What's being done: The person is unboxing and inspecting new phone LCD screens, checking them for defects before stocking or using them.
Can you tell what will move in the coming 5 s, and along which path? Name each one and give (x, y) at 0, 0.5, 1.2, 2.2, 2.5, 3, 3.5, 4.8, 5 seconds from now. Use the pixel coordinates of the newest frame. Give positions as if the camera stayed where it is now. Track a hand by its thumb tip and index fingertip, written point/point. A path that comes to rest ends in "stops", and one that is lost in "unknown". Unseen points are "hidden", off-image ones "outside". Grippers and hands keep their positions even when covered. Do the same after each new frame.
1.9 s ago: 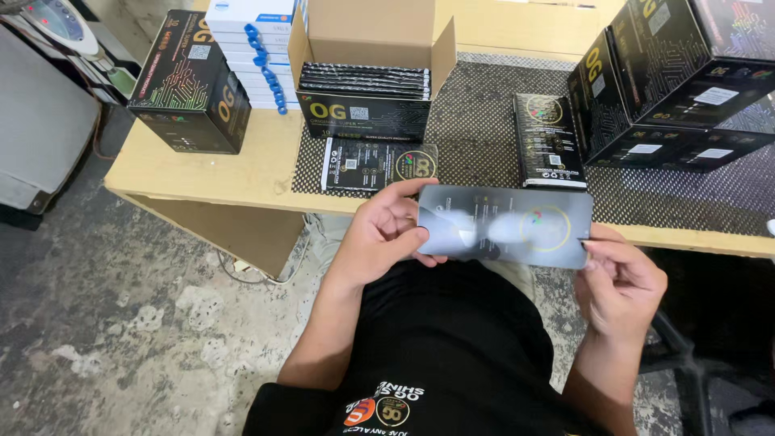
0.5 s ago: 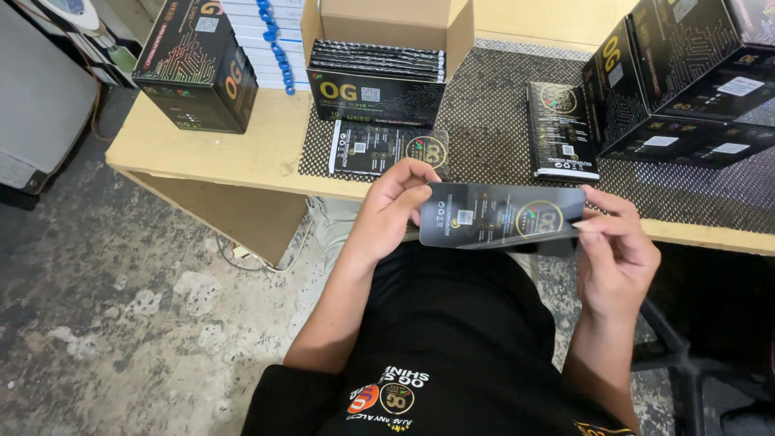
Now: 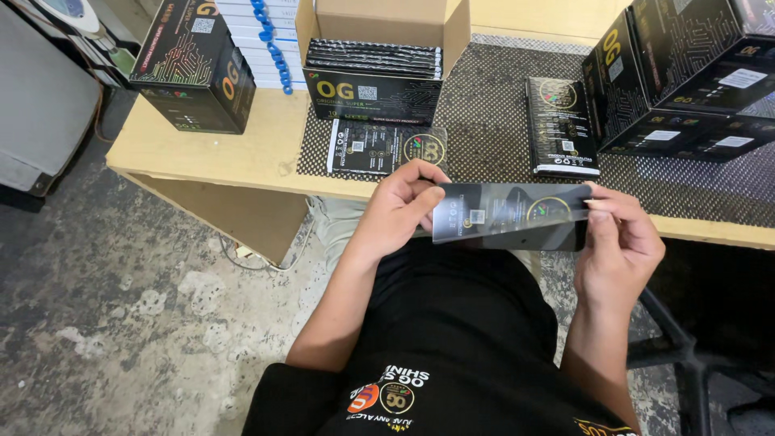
phone LCD screen with printed film and flex cable: (511, 217) (508, 222) (513, 218) (523, 225) (529, 226) (513, 209) (513, 170) (524, 118) (533, 122)
left hand: (442, 190)/(446, 187) (441, 191)/(447, 187) (442, 193)/(446, 186) (454, 206)/(462, 206) (449, 203)/(455, 197) (432, 192)/(434, 180) (440, 184)/(442, 167) (458, 191)/(455, 162) (471, 197)/(466, 168)
right hand: (597, 207)/(595, 204) (601, 202)/(599, 201) (610, 191)/(604, 188) (639, 187)/(632, 191) (629, 240)/(624, 244) (642, 236)/(641, 250) (470, 272)/(468, 194) (497, 210)/(499, 175) (497, 195)/(502, 177)

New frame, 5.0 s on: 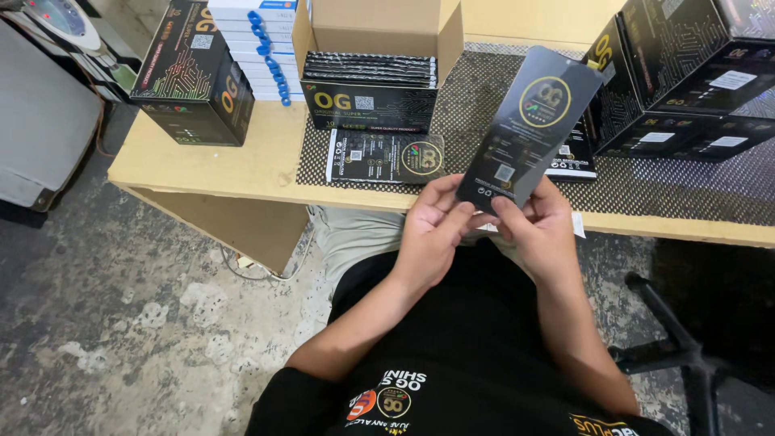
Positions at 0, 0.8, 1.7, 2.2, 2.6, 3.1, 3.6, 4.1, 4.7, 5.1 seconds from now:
phone LCD screen with printed film and flex cable: (529, 131) (555, 155) (540, 139) (540, 144) (520, 149) (463, 159) (446, 153) stops
left hand: (470, 206)/(464, 177) (458, 199)/(470, 173) (483, 214)/(474, 182) (488, 216)/(478, 184) (490, 218)/(466, 163) (456, 200)/(458, 169) (452, 242)/(441, 160) (460, 244)/(455, 159) (455, 229)/(453, 164) (458, 223)/(451, 164)
right hand: (496, 203)/(501, 185) (490, 212)/(491, 207) (522, 188)/(524, 183) (555, 186)/(525, 178) (504, 208)/(509, 180) (464, 233)/(474, 186) (478, 238)/(475, 248) (470, 238)/(467, 250) (478, 233)/(477, 260) (467, 230)/(468, 248)

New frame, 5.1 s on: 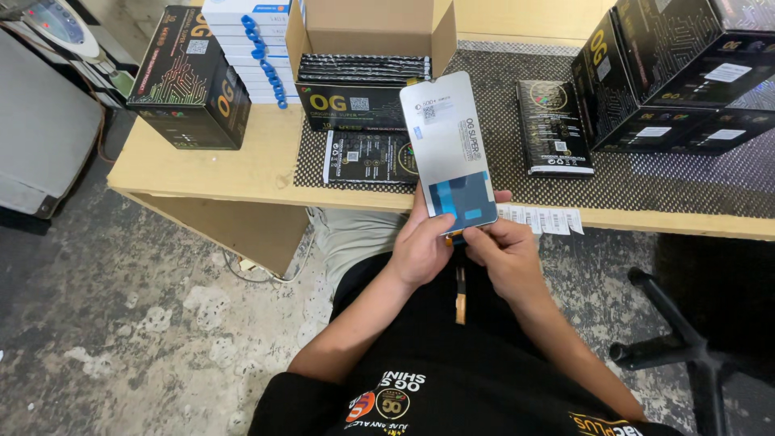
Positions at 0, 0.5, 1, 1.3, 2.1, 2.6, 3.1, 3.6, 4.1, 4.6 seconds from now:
phone LCD screen with printed film and flex cable: (448, 153) (456, 157) (455, 157) (456, 158) (496, 119) (495, 51) (452, 38) (461, 74) (469, 84) (477, 96)
left hand: (457, 222)/(448, 164) (460, 222)/(450, 166) (462, 225)/(446, 163) (460, 223)/(449, 165) (483, 199)/(492, 139) (478, 121)/(488, 37) (448, 106)/(460, 31) (468, 140)/(467, 89) (469, 154)/(474, 102) (473, 170)/(474, 112)
right hand: (466, 230)/(467, 247) (456, 232)/(464, 254) (458, 241)/(455, 243) (455, 243)/(453, 241) (497, 216)/(485, 255) (477, 229)/(478, 236) (477, 248)/(487, 214) (511, 254)/(508, 244) (504, 250)/(500, 237) (514, 249)/(507, 236)

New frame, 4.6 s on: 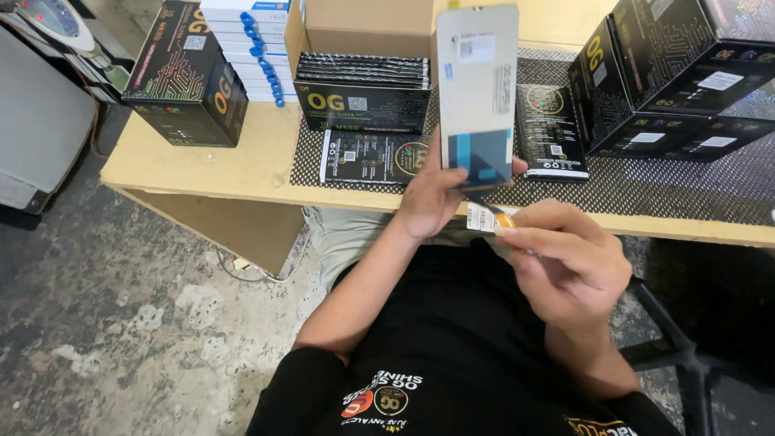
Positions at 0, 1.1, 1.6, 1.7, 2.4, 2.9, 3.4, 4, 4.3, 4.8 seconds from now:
phone LCD screen with printed film and flex cable: (477, 97) (512, 163) (522, 170) (524, 174) (520, 175) (518, 175) (531, 203) (561, 244) (566, 248) (569, 238)
left hand: (471, 170)/(474, 113) (493, 230)/(477, 149) (497, 238)/(493, 150) (497, 242)/(495, 154) (490, 252)/(486, 159) (489, 254)/(486, 160) (486, 279)/(502, 180) (493, 295)/(529, 210) (503, 296)/(538, 209) (493, 268)/(533, 206)
right hand: (512, 248)/(505, 235) (468, 240)/(565, 165) (492, 256)/(550, 190) (495, 262)/(547, 198) (504, 272)/(531, 224) (499, 270)/(528, 224) (520, 272)/(563, 239) (620, 261)/(672, 207) (659, 254)/(669, 195) (644, 205)/(642, 189)

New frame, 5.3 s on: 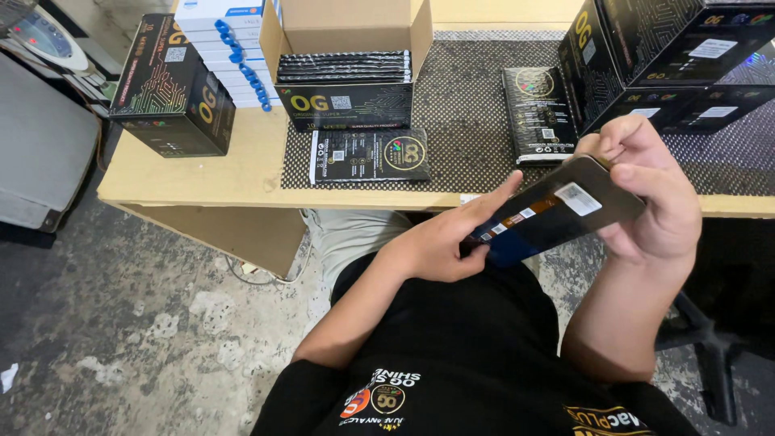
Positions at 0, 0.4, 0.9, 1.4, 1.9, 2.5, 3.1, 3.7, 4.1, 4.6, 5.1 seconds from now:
phone LCD screen with printed film and flex cable: (553, 212) (544, 167) (551, 154) (550, 158) (560, 167) (552, 191) (497, 261) (479, 267) (476, 259) (521, 178) (508, 170)
left hand: (482, 247)/(516, 180) (493, 231)/(493, 155) (526, 259)/(509, 158) (520, 248)/(518, 171) (520, 264)/(527, 194) (520, 301)/(524, 233) (482, 276)/(465, 230) (445, 259)/(446, 239) (438, 240)/(433, 223) (505, 277)/(480, 147) (507, 269)/(478, 169)
right hand: (620, 165)/(607, 152) (649, 171)/(567, 120) (519, 171)/(547, 151) (524, 176)/(550, 156) (546, 191)/(556, 174) (540, 224)/(551, 187) (479, 314)/(488, 298) (458, 308)/(464, 300) (460, 294)/(462, 286) (490, 209)/(520, 167) (541, 201)/(551, 147)

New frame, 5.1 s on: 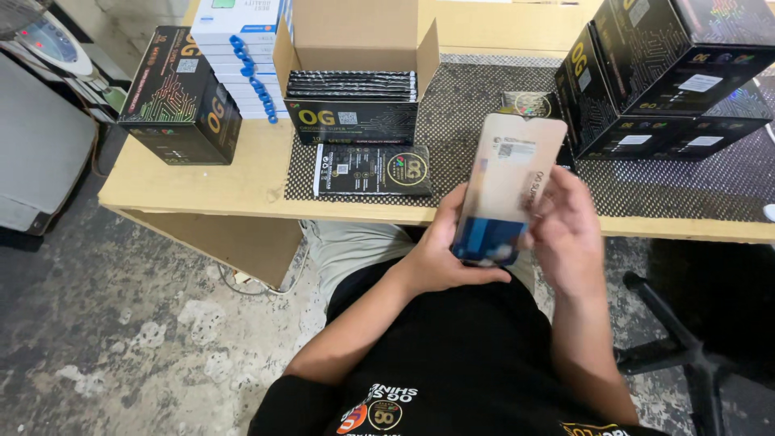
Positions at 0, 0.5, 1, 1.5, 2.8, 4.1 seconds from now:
phone LCD screen with printed film and flex cable: (507, 190) (487, 183) (491, 185) (493, 185) (490, 188) (498, 184)
small white barcode sticker: (558, 228) (559, 228) (559, 226) (512, 216) (480, 195) (486, 189)
left hand: (505, 286)/(478, 187) (493, 273)/(453, 180) (493, 273)/(455, 183) (498, 272)/(459, 183) (500, 265)/(488, 185) (512, 277)/(473, 182)
right hand: (538, 221)/(548, 169) (566, 227)/(557, 243) (570, 228)/(560, 228) (515, 211)/(527, 212) (472, 192)/(531, 200) (509, 183)/(528, 129)

